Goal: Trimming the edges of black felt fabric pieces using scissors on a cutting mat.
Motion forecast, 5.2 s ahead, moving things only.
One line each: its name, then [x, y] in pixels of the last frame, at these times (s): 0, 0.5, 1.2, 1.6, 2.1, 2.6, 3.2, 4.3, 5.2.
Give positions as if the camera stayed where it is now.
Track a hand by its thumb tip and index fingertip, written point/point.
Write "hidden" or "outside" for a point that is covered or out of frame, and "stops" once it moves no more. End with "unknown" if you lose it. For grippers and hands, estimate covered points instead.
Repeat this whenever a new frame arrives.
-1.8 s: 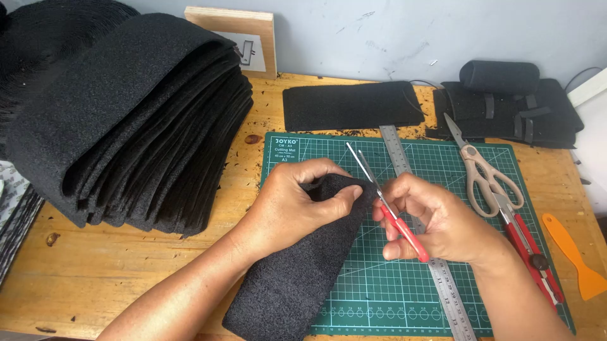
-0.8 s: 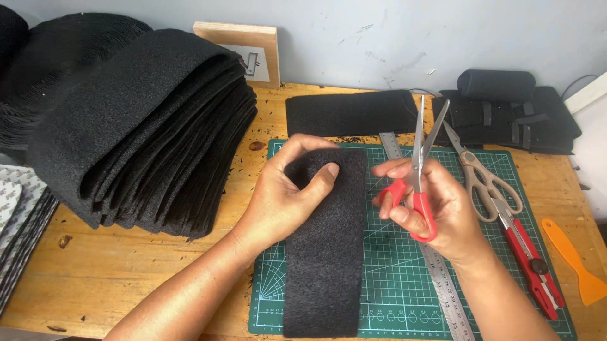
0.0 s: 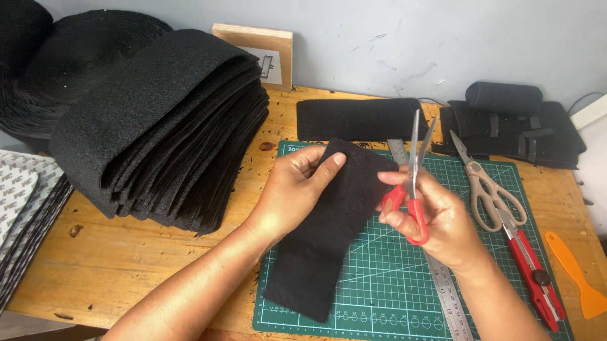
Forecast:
black felt strip: [325, 227] [313, 239] [319, 238] [314, 243] [319, 244] [320, 250] stops
red-handled scissors: [413, 182] [403, 199] [399, 198] [392, 206] [397, 207] [386, 215] stops
left hand: [344, 155]/[350, 160] [352, 174]/[357, 178] [356, 172]/[361, 172] [361, 187]/[364, 185] [358, 189]/[364, 188] [361, 203]/[368, 202] [360, 204]/[367, 203] [362, 202]/[368, 202] [358, 208]/[366, 209]
right hand: [388, 219]/[385, 180] [387, 246]/[377, 200] [381, 239]/[377, 198] [375, 253]/[378, 214] [384, 249]/[387, 216] [379, 260]/[382, 221] [381, 262]/[380, 222] [375, 263]/[380, 222] [381, 262]/[386, 230]

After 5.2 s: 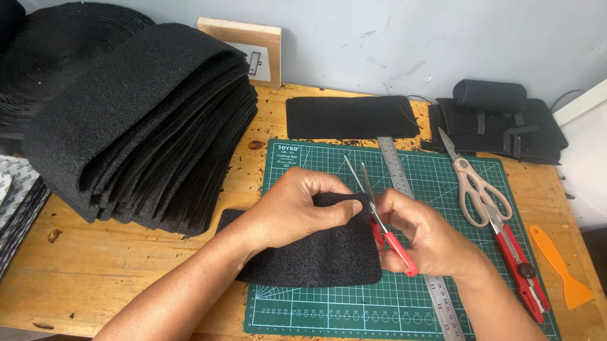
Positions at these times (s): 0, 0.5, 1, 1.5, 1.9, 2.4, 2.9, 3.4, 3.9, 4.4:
black felt strip: [310, 254] [308, 256] [305, 259] [302, 261] [301, 262] [302, 263] [301, 265] [301, 268] [300, 266] [314, 236]
red-handled scissors: [377, 218] [378, 222] [377, 222] [377, 225] [379, 229] [381, 232] [382, 235] [384, 238] [387, 234] [416, 196]
left hand: [349, 207]/[357, 208] [350, 210]/[358, 210] [358, 215]/[356, 221] [356, 219]/[354, 226] [353, 224]/[357, 227] [356, 227]/[364, 226] [356, 232]/[361, 232] [358, 238]/[355, 240] [356, 235]/[366, 230] [355, 188]/[359, 181]
right hand: [373, 260]/[377, 228] [371, 268]/[375, 236] [372, 268]/[376, 234] [375, 273]/[381, 241] [381, 278]/[385, 247] [385, 277]/[386, 248] [388, 282]/[389, 251] [389, 282]/[397, 253] [388, 275]/[402, 252] [400, 240]/[394, 206]

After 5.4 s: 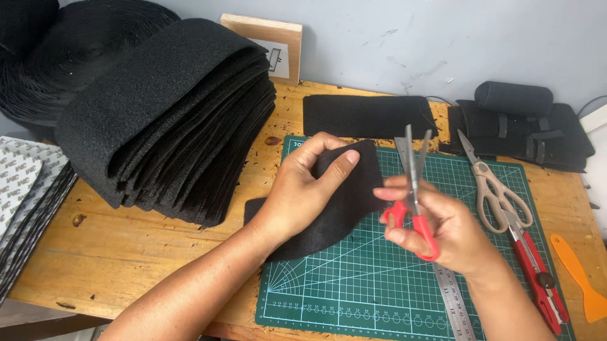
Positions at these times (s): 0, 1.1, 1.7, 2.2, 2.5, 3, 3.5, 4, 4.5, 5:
black felt strip: [325, 220] [314, 249] stops
red-handled scissors: [414, 195] [392, 207] [389, 207] [388, 206] [387, 206] [391, 206] [388, 207] stops
left hand: [354, 155]/[348, 161] [370, 185]/[377, 183] [373, 189]/[373, 195] [372, 190]/[374, 194] [372, 190]/[374, 194] [372, 187]/[373, 194] [370, 189]/[369, 198] stops
right hand: [390, 236]/[381, 194] [380, 252]/[391, 223] [377, 252]/[383, 221] [375, 249]/[382, 222] [375, 251]/[381, 220] [379, 247]/[393, 223] [377, 252]/[382, 222] [377, 251]/[385, 223] [379, 251]/[388, 226] [377, 253]/[379, 221]

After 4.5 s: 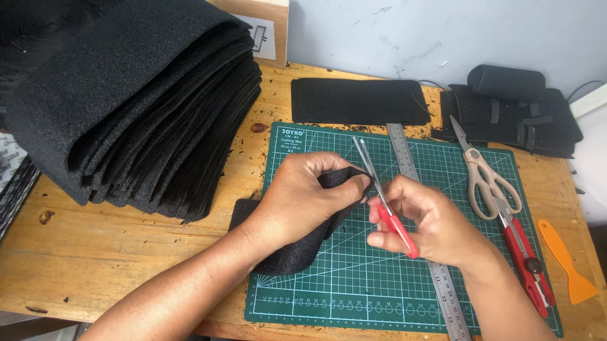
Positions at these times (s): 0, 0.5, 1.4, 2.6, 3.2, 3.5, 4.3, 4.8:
black felt strip: [303, 246] [303, 247] [302, 247] [316, 214] [361, 170] [388, 137] [344, 170] [346, 214]
red-handled scissors: [382, 197] [380, 199] [380, 199] [430, 179] [467, 150] [502, 136] [449, 222] [408, 192]
left hand: [364, 179]/[362, 190] [364, 179]/[363, 189] [363, 179]/[360, 190] [354, 142]/[356, 133] [351, 160]/[350, 149] [335, 161]/[332, 155] [308, 108]/[313, 96] [334, 138]/[336, 116]
right hand: [372, 243]/[381, 216] [370, 245]/[372, 212] [370, 246]/[377, 214] [402, 227]/[392, 187] [433, 173]/[432, 137] [472, 145]/[471, 119] [458, 269]/[419, 248] [389, 233]/[376, 198]

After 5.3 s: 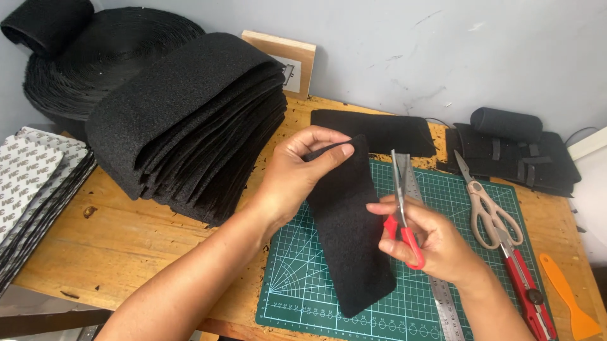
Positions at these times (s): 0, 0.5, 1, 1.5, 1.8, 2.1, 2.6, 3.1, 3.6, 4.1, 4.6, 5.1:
black felt strip: [349, 227] [356, 259] [344, 249] [343, 250] [343, 249] [344, 253] stops
red-handled scissors: [401, 212] [412, 206] [411, 203] [400, 207] [396, 212] stops
left hand: [349, 152]/[346, 143] [375, 191]/[381, 178] [373, 178]/[378, 168] [369, 179]/[364, 173] [375, 182]/[370, 177] [381, 189]/[376, 181] [382, 190]/[376, 190] stops
right hand: [382, 245]/[372, 209] [386, 243]/[385, 202] [384, 235]/[385, 194] [377, 241]/[385, 209] [375, 255]/[384, 223] [374, 255]/[384, 229] [374, 252]/[392, 227] [375, 249]/[391, 226] [381, 252]/[386, 221] [382, 254]/[387, 221] [380, 253]/[390, 223] [377, 249]/[394, 227]

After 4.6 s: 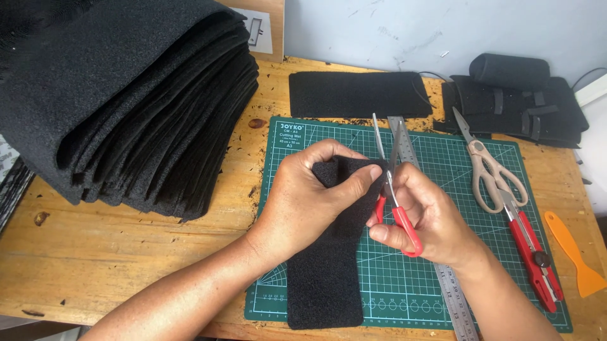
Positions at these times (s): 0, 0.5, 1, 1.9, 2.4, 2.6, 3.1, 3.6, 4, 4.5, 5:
black felt strip: [328, 246] [329, 246] [329, 247] [317, 249] [306, 253] [304, 253] [301, 256] [296, 256] [322, 227] stops
red-handled scissors: [391, 188] [390, 187] [391, 187] [394, 193] [396, 199] [396, 199] [395, 201] [394, 202] [421, 179] [415, 182] [413, 187]
left hand: [373, 172]/[368, 167] [373, 169]/[367, 167] [375, 172]/[368, 167] [377, 178]/[371, 173] [376, 186]/[368, 180] [376, 186]/[367, 183] [376, 190]/[368, 188] [376, 190]/[371, 188] [364, 153]/[357, 145] [359, 148]/[356, 137] [359, 153]/[362, 143]
right hand: [373, 235]/[384, 200] [370, 231]/[388, 204] [372, 235]/[387, 203] [381, 244]/[401, 211] [386, 251]/[394, 215] [387, 251]/[401, 217] [389, 255]/[406, 219] [390, 254]/[405, 219] [404, 225]/[407, 189] [400, 229]/[402, 189] [397, 237]/[401, 194]

